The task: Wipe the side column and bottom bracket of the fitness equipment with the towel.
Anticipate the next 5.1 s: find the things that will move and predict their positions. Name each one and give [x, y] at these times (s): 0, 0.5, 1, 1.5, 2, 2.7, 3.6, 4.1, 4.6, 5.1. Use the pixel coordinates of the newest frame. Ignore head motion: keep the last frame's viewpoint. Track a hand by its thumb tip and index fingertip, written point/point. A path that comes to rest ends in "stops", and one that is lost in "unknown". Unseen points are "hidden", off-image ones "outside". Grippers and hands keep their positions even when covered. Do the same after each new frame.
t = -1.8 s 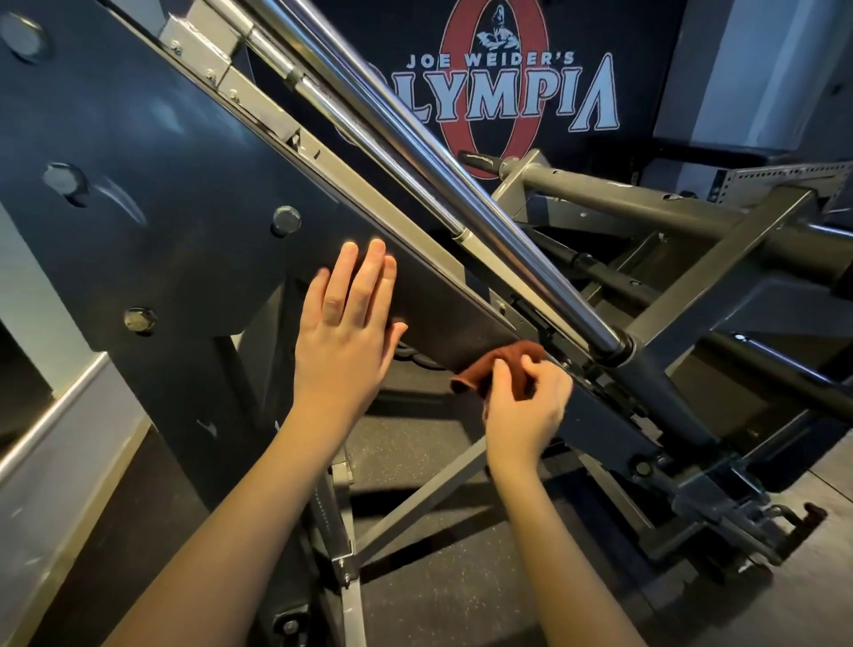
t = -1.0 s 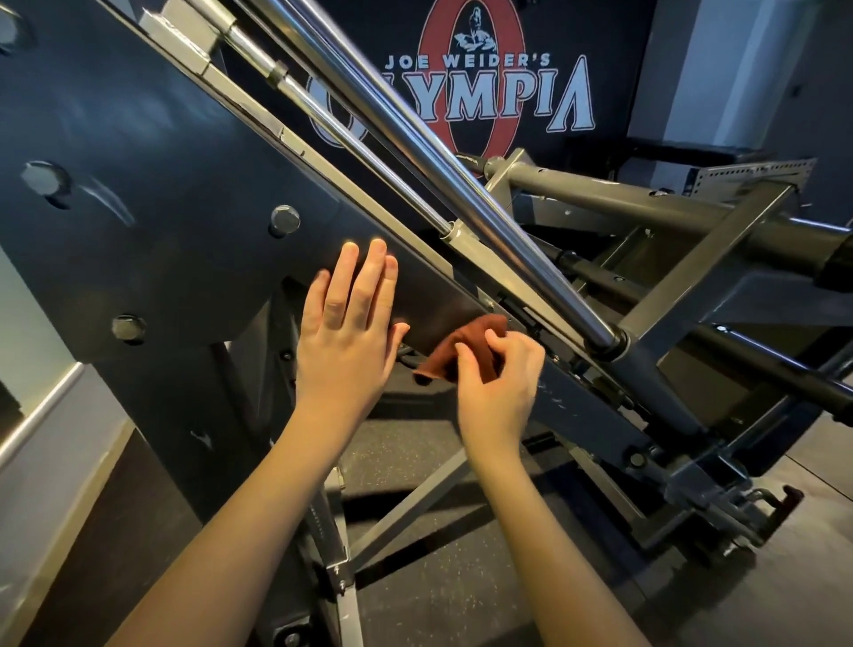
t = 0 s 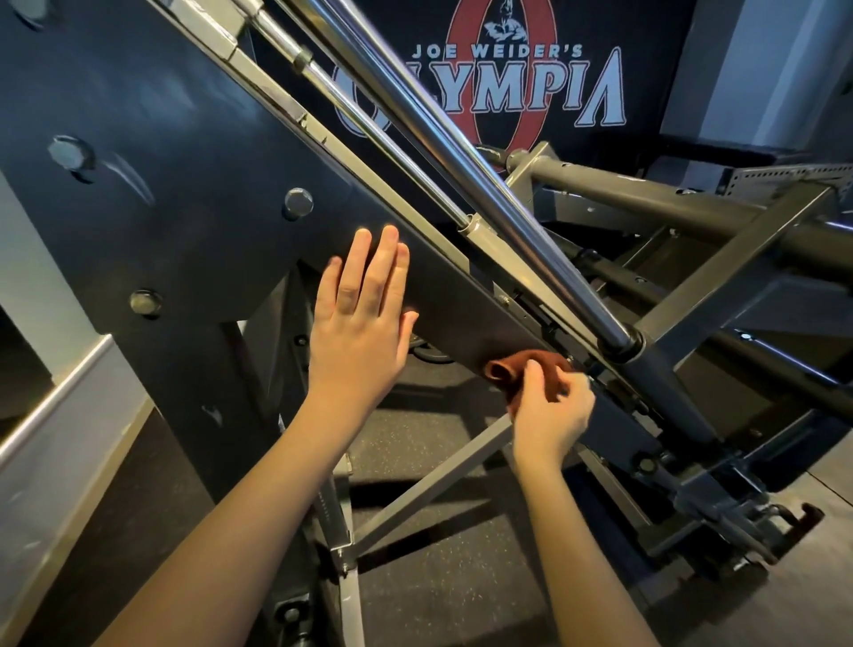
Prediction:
reddish-brown towel: [526, 372] [546, 391] [556, 401] [553, 412] [558, 410] [528, 388] [574, 414] [575, 423] [590, 445] [598, 458]
left hand: [410, 302]/[391, 232] [411, 301]/[392, 232] [411, 301]/[390, 232] [411, 302]/[392, 234] [413, 301]/[392, 235] [404, 302]/[390, 236] [482, 365]/[518, 327] [487, 364]/[518, 327] [492, 367]/[517, 326] [494, 366]/[515, 325]
right hand: [540, 360]/[549, 371] [551, 380]/[562, 382] [556, 399]/[568, 396] [558, 410]/[565, 409] [563, 408]/[572, 408] [538, 379]/[554, 378] [578, 404]/[587, 408] [579, 418]/[589, 416] [595, 442]/[603, 438] [607, 451]/[614, 447]

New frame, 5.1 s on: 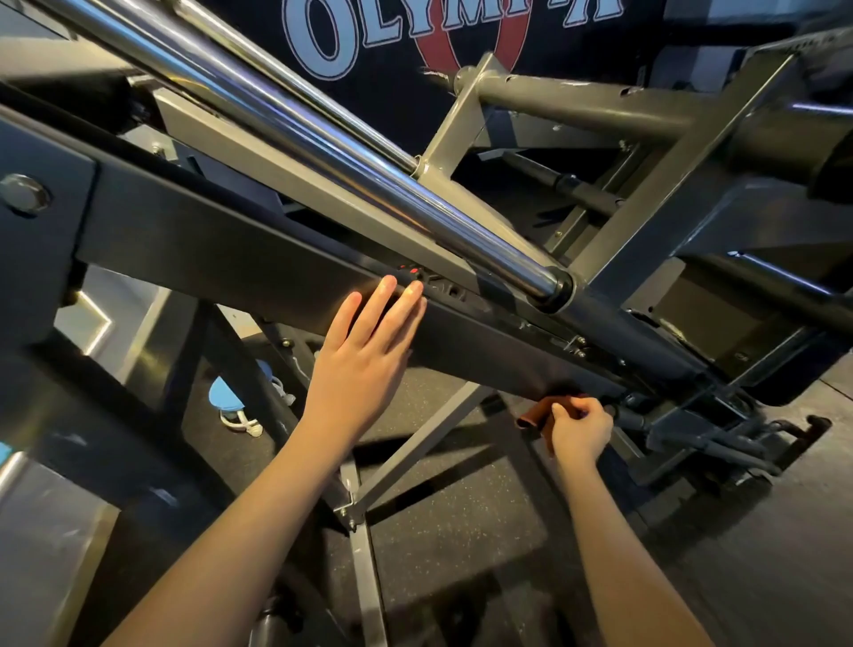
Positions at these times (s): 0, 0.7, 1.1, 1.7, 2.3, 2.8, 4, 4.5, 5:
reddish-brown towel: [549, 414] [498, 372] [483, 374] [483, 376] [442, 374] outside outside outside outside
left hand: [401, 338]/[413, 290] [401, 338]/[414, 290] [404, 338]/[417, 290] [403, 339]/[417, 292] [376, 367]/[387, 314] outside outside outside outside
right hand: [557, 406]/[566, 400] [508, 376]/[517, 368] [491, 377]/[500, 372] [490, 377]/[498, 372] [443, 375]/[444, 349] [6, 305]/outside outside outside outside

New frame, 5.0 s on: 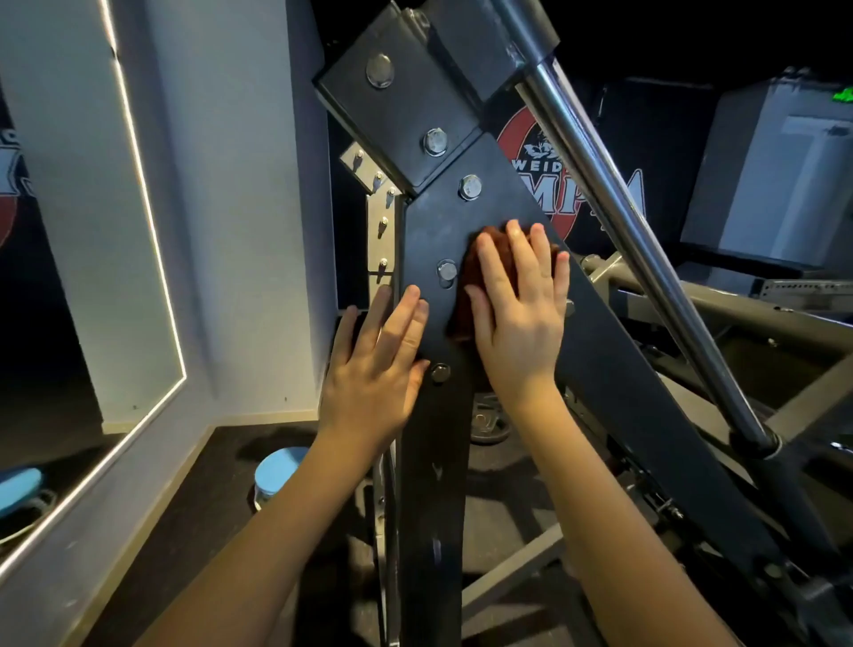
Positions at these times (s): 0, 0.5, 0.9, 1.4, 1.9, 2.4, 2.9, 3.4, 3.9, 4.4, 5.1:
reddish-brown towel: [490, 277] [481, 274] [482, 273] [481, 288] [491, 303] [461, 426] [450, 443] [439, 457] [434, 477] [429, 495] [429, 479]
left hand: [421, 356]/[418, 295] [424, 358]/[421, 295] [426, 358]/[424, 294] [425, 355]/[423, 294] [425, 353]/[419, 293] [429, 355]/[424, 294] [430, 360]/[423, 296] [432, 360]/[423, 297] [426, 391]/[425, 333] [409, 472]/[428, 426] [410, 474]/[424, 428]
right hand: [479, 270]/[493, 228] [470, 272]/[487, 227] [475, 270]/[485, 228] [468, 289]/[493, 234] [485, 302]/[506, 261] [453, 442]/[472, 402] [450, 459]/[469, 427] [439, 474]/[455, 442] [436, 495]/[450, 463] [431, 509]/[446, 478] [435, 480]/[452, 452]

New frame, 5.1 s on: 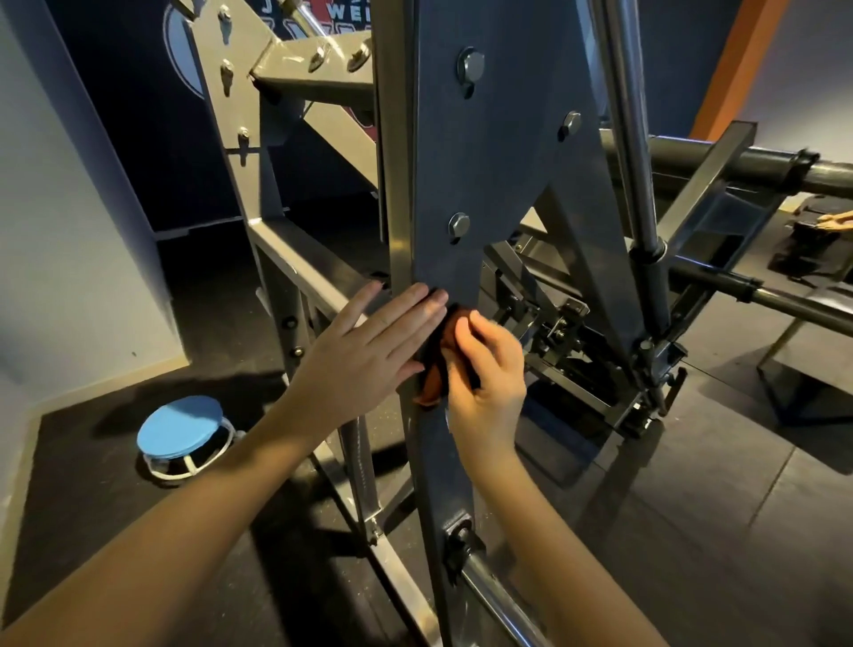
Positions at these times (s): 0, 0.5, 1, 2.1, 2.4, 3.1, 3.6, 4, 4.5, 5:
reddish-brown towel: [446, 356] [435, 370] [434, 398] [441, 437] [459, 439] [436, 443] [435, 467] [434, 460] [432, 448] [432, 464]
right hand: [454, 354]/[462, 322] [437, 369]/[453, 338] [437, 399]/[447, 373] [449, 430]/[460, 414] [471, 428]/[482, 414] [447, 432]/[458, 414] [442, 453]/[452, 433] [442, 442]/[452, 423] [439, 437]/[451, 415] [437, 453]/[450, 431]

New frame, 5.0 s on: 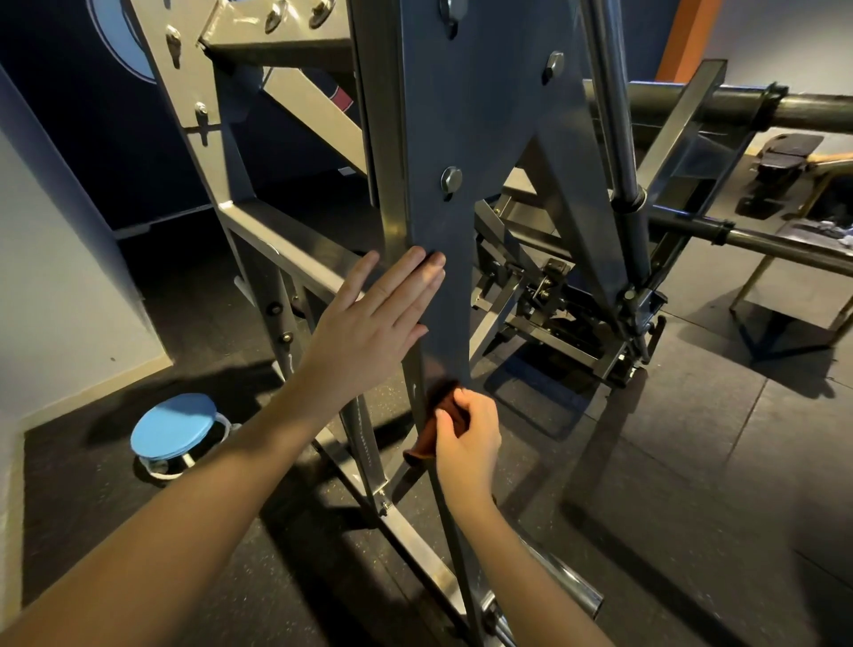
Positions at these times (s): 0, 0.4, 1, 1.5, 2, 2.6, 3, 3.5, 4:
reddish-brown towel: [440, 427] [448, 451] [485, 492] [492, 508] [488, 514] [482, 509] [482, 509] [514, 538] [507, 535]
left hand: [427, 319]/[440, 263] [427, 319]/[438, 262] [456, 433]/[468, 390] [435, 463]/[459, 423] [436, 464]/[465, 420] [457, 465]/[464, 417] [460, 472]/[463, 425] [461, 515]/[484, 474] [467, 515]/[488, 474]
right hand: [444, 416]/[454, 394] [453, 437]/[469, 421] [491, 483]/[493, 459] [481, 526]/[495, 486] [479, 522]/[500, 486] [474, 515]/[496, 478] [475, 525]/[496, 485] [501, 548]/[524, 505] [496, 546]/[519, 504]

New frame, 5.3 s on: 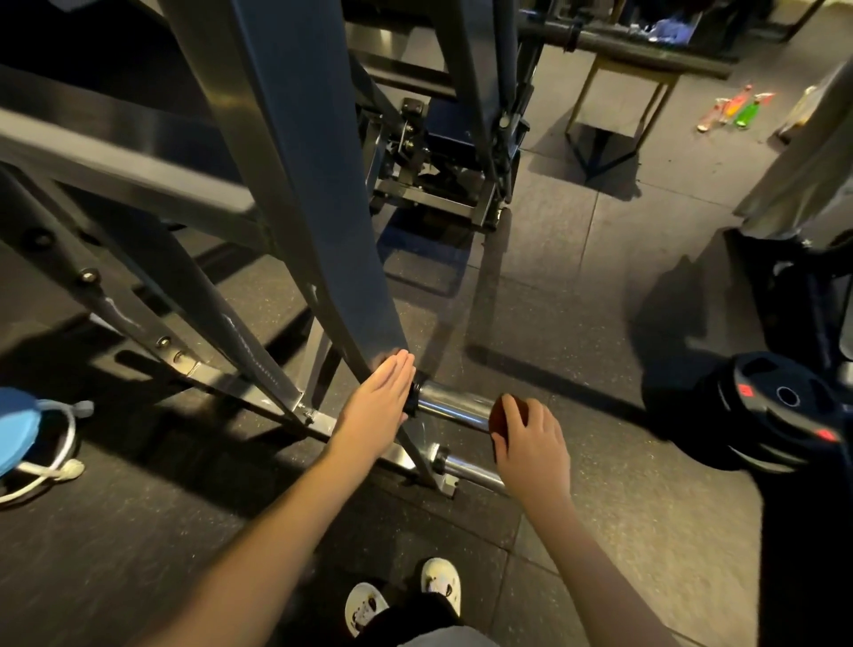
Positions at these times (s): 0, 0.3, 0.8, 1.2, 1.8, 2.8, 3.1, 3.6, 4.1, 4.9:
reddish-brown towel: [504, 418] [462, 402] [456, 399] [356, 309] [248, 171] [185, 52] outside hidden outside [285, 212]
left hand: [414, 406]/[421, 359] [411, 405]/[418, 359] [402, 412]/[413, 371] [218, 265]/[197, 193] [221, 244]/[212, 172] outside outside outside outside [242, 265]/[281, 220]
right hand: [491, 440]/[509, 399] [451, 416]/[464, 376] [448, 406]/[452, 370] [340, 340]/[369, 258] [243, 196]/[228, 114] [184, 90]/outside unknown

